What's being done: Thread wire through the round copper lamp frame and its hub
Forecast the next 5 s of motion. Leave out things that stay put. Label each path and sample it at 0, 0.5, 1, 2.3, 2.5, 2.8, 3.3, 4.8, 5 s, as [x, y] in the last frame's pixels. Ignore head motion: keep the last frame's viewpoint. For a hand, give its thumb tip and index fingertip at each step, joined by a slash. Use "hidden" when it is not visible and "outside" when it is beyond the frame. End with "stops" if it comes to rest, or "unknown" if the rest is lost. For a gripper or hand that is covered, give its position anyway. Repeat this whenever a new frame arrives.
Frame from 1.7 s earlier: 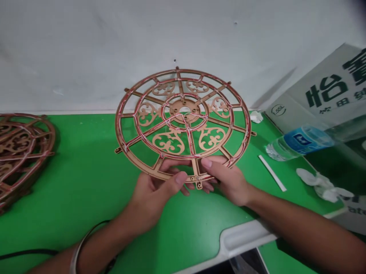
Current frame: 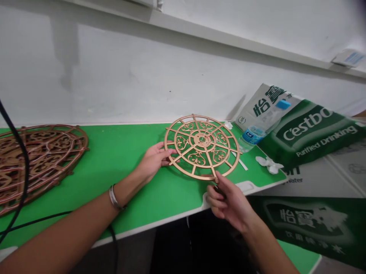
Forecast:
round copper lamp frame with wires: [202, 142] [197, 150] [194, 152] [189, 153] [188, 153] [189, 154] [193, 153] stops
small black tool with silver end: [217, 189] [221, 200] [181, 164] [181, 169] [182, 169] [183, 172] [183, 164] [183, 163] [181, 166]
left hand: [175, 148]/[175, 144] [175, 155]/[171, 156] [175, 167]/[162, 165] [176, 170]/[181, 152] [174, 159]/[179, 152] [176, 160]/[181, 154] [180, 167]/[183, 152] stops
right hand: [215, 176]/[210, 184] [215, 198]/[209, 189] [179, 167]/[175, 169] [180, 173]/[177, 172] [180, 174]/[178, 173] [181, 177]/[178, 177] [182, 169]/[181, 166] [178, 171]/[181, 174] [177, 172]/[180, 172]

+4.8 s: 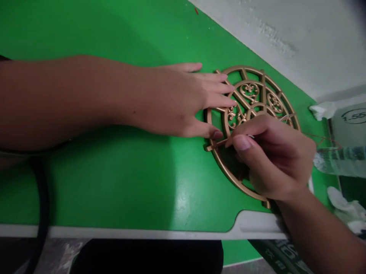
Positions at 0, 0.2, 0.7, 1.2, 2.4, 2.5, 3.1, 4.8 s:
round copper lamp frame with wires: [260, 126] [262, 126] [264, 124] [265, 123] [263, 125] [262, 125] [262, 125] [270, 122]
small black tool with silver end: [248, 138] [233, 141] [251, 140] [239, 140] [240, 149] [239, 149] hidden [246, 128]
left hand: [219, 137]/[234, 107] [218, 135]/[234, 107] [218, 140]/[235, 109] [218, 138]/[235, 107] [216, 138]/[233, 104] [216, 138]/[233, 104] [216, 138]/[233, 105] [246, 134]/[230, 137]
right hand: [222, 147]/[222, 155] [217, 146]/[219, 150] [236, 148]/[234, 143] [225, 149]/[221, 146] [223, 152]/[222, 156] [224, 152]/[222, 157] [217, 153]/[222, 158] [253, 120]/[252, 136]

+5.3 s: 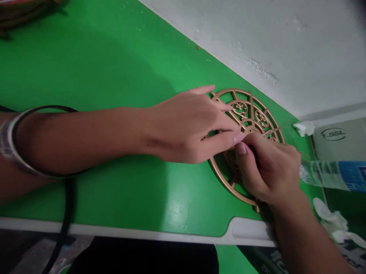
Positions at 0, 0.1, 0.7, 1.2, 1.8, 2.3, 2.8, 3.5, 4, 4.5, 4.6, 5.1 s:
round copper lamp frame with wires: [252, 142] [250, 138] [248, 139] [248, 139] [248, 139] [246, 137] stops
left hand: [235, 134]/[231, 139] [229, 131]/[228, 130] [218, 139]/[226, 117] [216, 140]/[228, 114] [217, 140]/[225, 116] [215, 138]/[224, 118] [217, 140]/[225, 118] [215, 134]/[226, 121] [215, 136]/[227, 120] [211, 135]/[227, 119] [213, 135]/[227, 119] [219, 137]/[228, 118]
right hand: [234, 146]/[240, 160] [227, 152]/[237, 167] [209, 155]/[222, 164] [211, 148]/[229, 169] [209, 159]/[225, 176] [209, 146]/[224, 166] [212, 149]/[227, 168] [206, 147]/[222, 164] [210, 147]/[229, 171] [207, 144]/[222, 163] [208, 146]/[224, 165] [234, 142]/[244, 167]

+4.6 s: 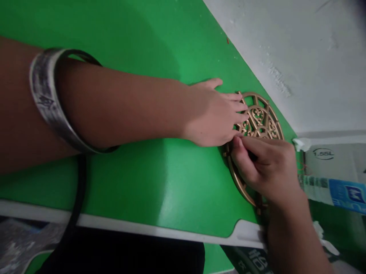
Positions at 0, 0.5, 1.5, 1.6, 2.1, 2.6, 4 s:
round copper lamp frame with wires: [261, 140] [264, 142] [275, 136] [274, 136] [275, 136] [270, 138] [265, 138]
small black tool with silver end: hidden hidden [262, 155] [262, 154] [252, 157] [249, 161] [249, 162]
left hand: [232, 134]/[246, 121] [242, 136]/[247, 120] [233, 145]/[245, 123] [231, 146]/[245, 123] [229, 148]/[248, 123] [231, 146]/[247, 121] [232, 144]/[244, 124]
right hand: [231, 144]/[245, 166] [265, 144]/[266, 170] [248, 161]/[251, 155] [248, 160]/[251, 156] [248, 161]/[239, 155] [247, 161]/[238, 157] [245, 162]/[238, 163]

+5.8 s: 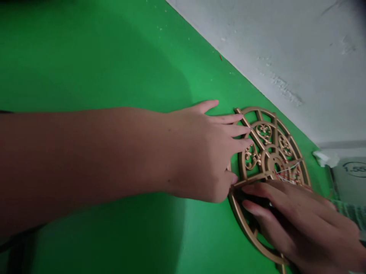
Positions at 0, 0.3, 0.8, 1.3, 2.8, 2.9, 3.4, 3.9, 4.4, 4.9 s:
small black tool with silver end: [259, 200] [263, 199] [255, 200] [257, 202] [256, 201] [255, 202] [258, 203] [279, 199] [267, 202] [256, 204]
right hand: [252, 194]/[245, 195] [254, 191]/[249, 193] [249, 195]/[240, 194] [247, 202]/[240, 200] [243, 201]/[238, 199] [245, 203]/[238, 200] [247, 202]/[242, 202] [252, 203]/[261, 202] [252, 205]/[250, 197] [246, 206]/[241, 201]

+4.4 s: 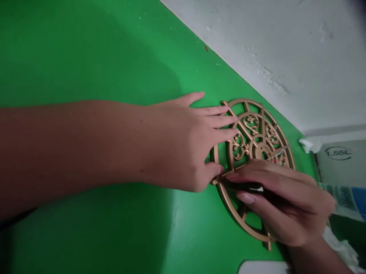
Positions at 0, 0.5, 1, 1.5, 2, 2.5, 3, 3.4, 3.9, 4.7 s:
small black tool with silver end: [247, 187] [239, 190] [239, 193] [235, 188] [236, 186] [232, 188] [236, 188] [236, 190] stops
right hand: [235, 192]/[232, 184] [230, 193]/[225, 189] [235, 193]/[238, 190] [237, 193]/[237, 188] [237, 191]/[243, 186] [230, 193]/[230, 189] [229, 199]/[238, 190] [226, 199]/[238, 192] [225, 204]/[236, 197] [224, 199]/[230, 193]

